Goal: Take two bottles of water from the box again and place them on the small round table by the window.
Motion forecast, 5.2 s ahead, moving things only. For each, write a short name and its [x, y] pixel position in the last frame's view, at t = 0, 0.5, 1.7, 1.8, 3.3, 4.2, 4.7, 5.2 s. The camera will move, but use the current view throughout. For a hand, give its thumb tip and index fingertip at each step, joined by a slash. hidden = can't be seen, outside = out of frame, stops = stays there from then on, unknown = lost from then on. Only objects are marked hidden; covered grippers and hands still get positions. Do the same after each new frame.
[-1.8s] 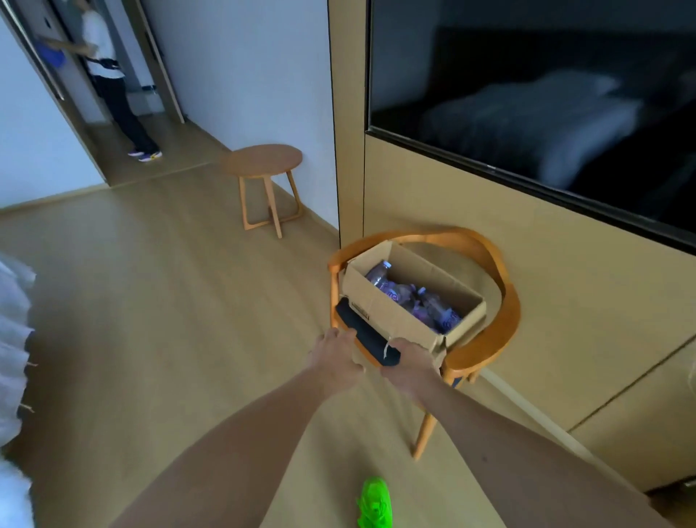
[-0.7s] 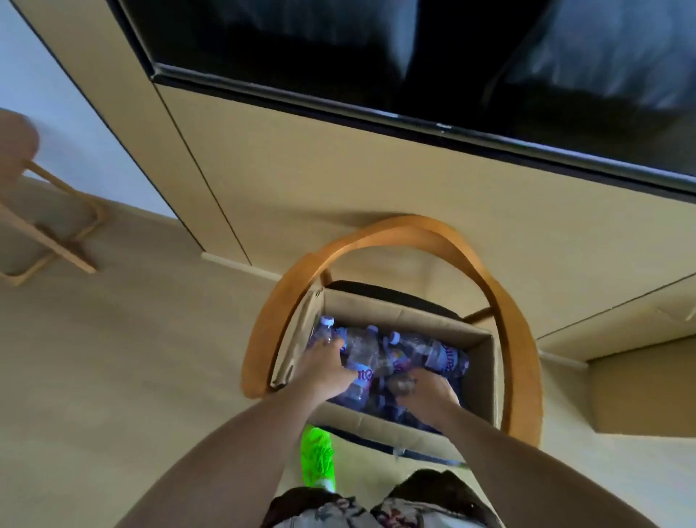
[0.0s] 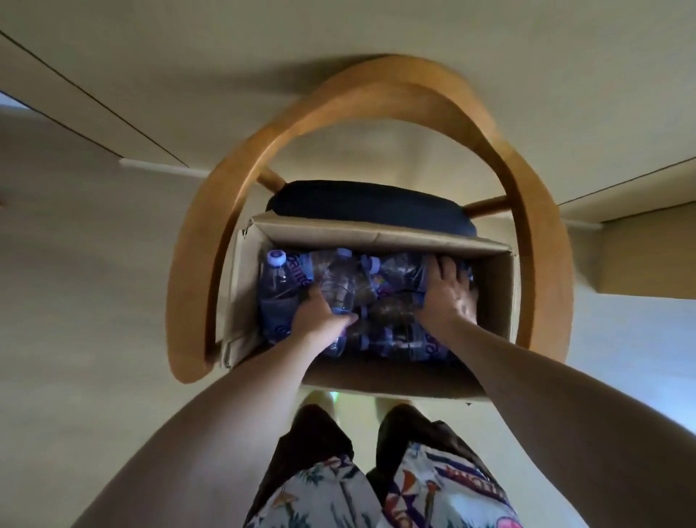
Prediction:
clear water bottle with blue cap: [338, 298] [339, 302] [673, 412] outside hidden hidden hidden outside
clear water bottle with blue cap: [405, 309] [403, 295] outside outside hidden hidden hidden outside
left hand: [359, 314]/[317, 289] [358, 312]/[317, 289] outside/[685, 364] outside unknown
right hand: [410, 309]/[431, 254] [407, 312]/[407, 269] outside outside unknown

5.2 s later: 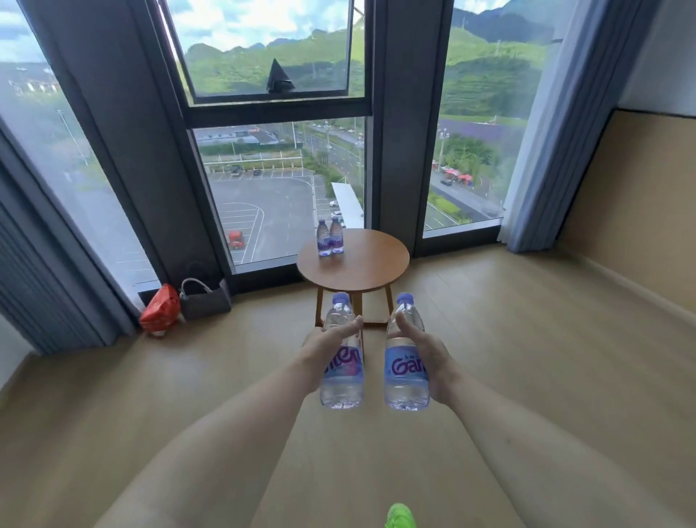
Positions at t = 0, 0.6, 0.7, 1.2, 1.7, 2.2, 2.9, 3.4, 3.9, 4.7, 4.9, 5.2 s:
clear water bottle with blue cap: [341, 353] [351, 223] [348, 222] [337, 199] [352, 193] [357, 202] [352, 206] [351, 207] [344, 199] stops
clear water bottle with blue cap: [406, 353] [378, 235] [374, 233] [358, 215] [367, 209] [367, 214] [361, 218] [359, 218] [358, 211] [358, 211] [358, 211] [356, 218]
left hand: [367, 322]/[351, 336] [359, 228]/[346, 234] [357, 228]/[344, 233] [350, 211]/[342, 213] [359, 212]/[350, 210] [359, 220]/[355, 218] [350, 223]/[348, 222] [349, 223]/[347, 223] [328, 211]/[329, 211] [321, 226]/[323, 222] stops
right hand: [391, 315]/[389, 331] [367, 230]/[370, 237] [365, 229]/[366, 236] [350, 212]/[361, 217] [362, 214]/[368, 214] [365, 223]/[372, 216] [361, 224]/[362, 224] [359, 225]/[360, 222] [340, 213]/[336, 213] [336, 221]/[336, 217] [336, 220]/[335, 218] [358, 221]/[357, 221]

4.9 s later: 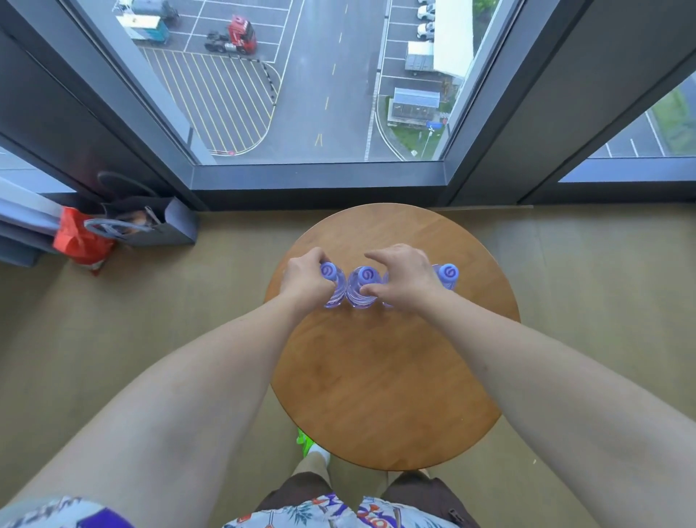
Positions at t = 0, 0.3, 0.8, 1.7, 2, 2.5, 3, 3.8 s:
clear water bottle with blue cap: [388, 298] [388, 298] [388, 298] [418, 290] [418, 289] [416, 287] [419, 288] hidden
clear water bottle with blue cap: [442, 279] [427, 288] [433, 288] [473, 276] [473, 276] [460, 284] [447, 291] hidden
clear water bottle with blue cap: [333, 285] [332, 285] [341, 284] hidden hidden hidden [355, 288] [350, 399]
clear water bottle with blue cap: [362, 286] [368, 287] [368, 287] [383, 290] [383, 290] [378, 288] [371, 287] [371, 287]
left hand: [324, 282]/[328, 271] [325, 281]/[327, 270] [337, 280]/[336, 269] [388, 286]/[388, 266] [391, 280]/[386, 266] [381, 289]/[381, 256] [338, 282]/[348, 257] [114, 461]/[57, 420]
right hand: [366, 285]/[368, 256] [432, 286]/[428, 266] [438, 289]/[438, 271] [415, 280]/[415, 267] [415, 281]/[415, 266] [425, 290]/[420, 256] [461, 285]/[452, 272] [212, 399]/[176, 354]

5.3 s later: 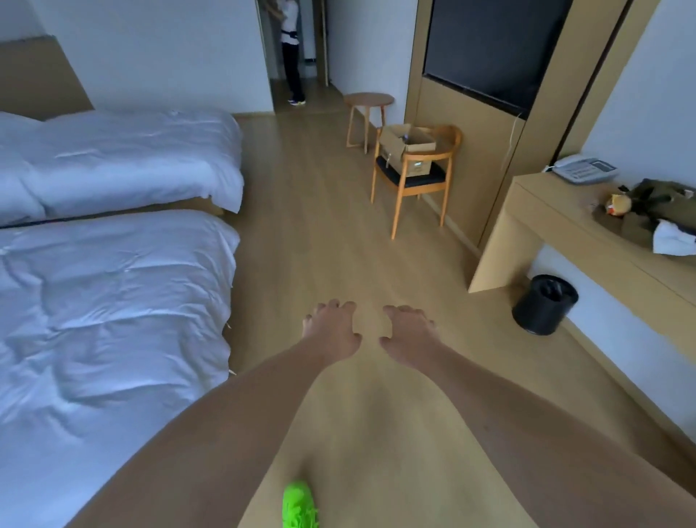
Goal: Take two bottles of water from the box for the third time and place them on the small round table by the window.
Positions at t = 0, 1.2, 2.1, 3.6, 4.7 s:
clear water bottle with blue cap: hidden hidden hidden [400, 138] [406, 159]
left hand: [357, 335]/[349, 308] [337, 138]/[333, 131] [357, 109]/[357, 106] [398, 130]/[400, 132] [399, 147]/[401, 143]
right hand: [382, 336]/[385, 310] [347, 144]/[351, 142] [364, 118]/[371, 118] [399, 135]/[403, 140] [396, 156]/[403, 160]

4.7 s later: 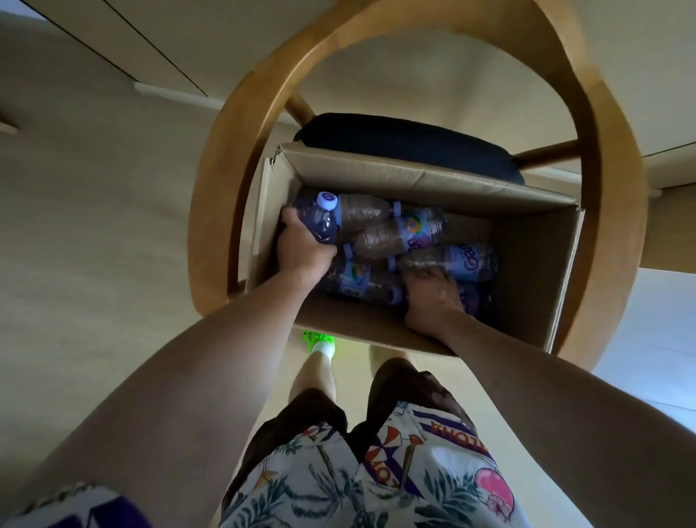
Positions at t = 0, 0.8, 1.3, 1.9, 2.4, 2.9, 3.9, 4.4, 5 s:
clear water bottle with blue cap: [319, 222] [371, 238] outside hidden outside outside outside outside outside
clear water bottle with blue cap: [451, 295] [457, 270] outside outside outside outside outside outside outside
left hand: [333, 247]/[301, 216] [383, 264]/[380, 205] outside unknown
right hand: [408, 312]/[403, 272] [437, 273]/[466, 243] outside unknown

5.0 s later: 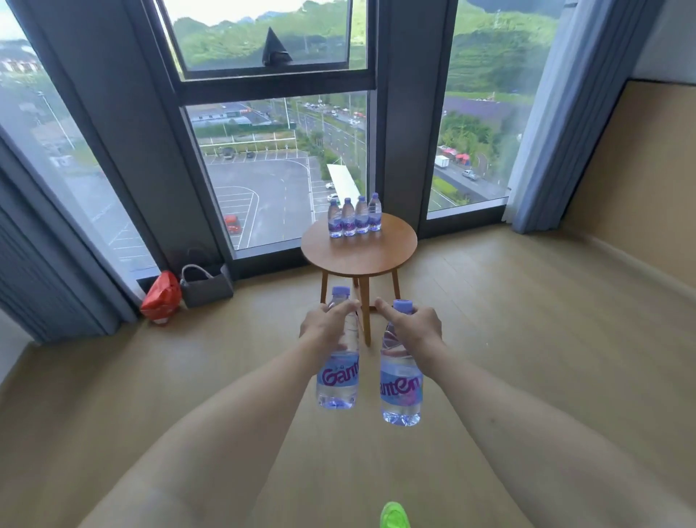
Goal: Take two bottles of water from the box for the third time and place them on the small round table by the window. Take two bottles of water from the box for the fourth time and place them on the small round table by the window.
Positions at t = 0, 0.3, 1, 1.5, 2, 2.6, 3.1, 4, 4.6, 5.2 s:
clear water bottle with blue cap: [338, 351] [356, 276] [354, 200] [348, 194] [345, 205] [338, 211] [338, 206] [343, 204] [345, 200] [342, 191]
clear water bottle with blue cap: [401, 365] [410, 273] [387, 197] [373, 191] [365, 203] [356, 210] [355, 209] [355, 206] [356, 199] [355, 187]
left hand: [358, 299]/[347, 310] [366, 242]/[355, 256] [366, 181]/[357, 191] [357, 189]/[348, 196] [345, 215]/[340, 214] [342, 216]/[337, 215] [342, 214]/[335, 210] [346, 215]/[341, 208] [348, 211]/[338, 207] [302, 207]/[284, 205]
right hand: [374, 297]/[387, 315] [385, 237]/[394, 253] [373, 182]/[380, 188] [361, 191]/[373, 199] [356, 207]/[360, 212] [355, 213]/[362, 212] [353, 212]/[358, 210] [355, 214]/[356, 209] [356, 209]/[353, 204] [307, 203]/[299, 196]

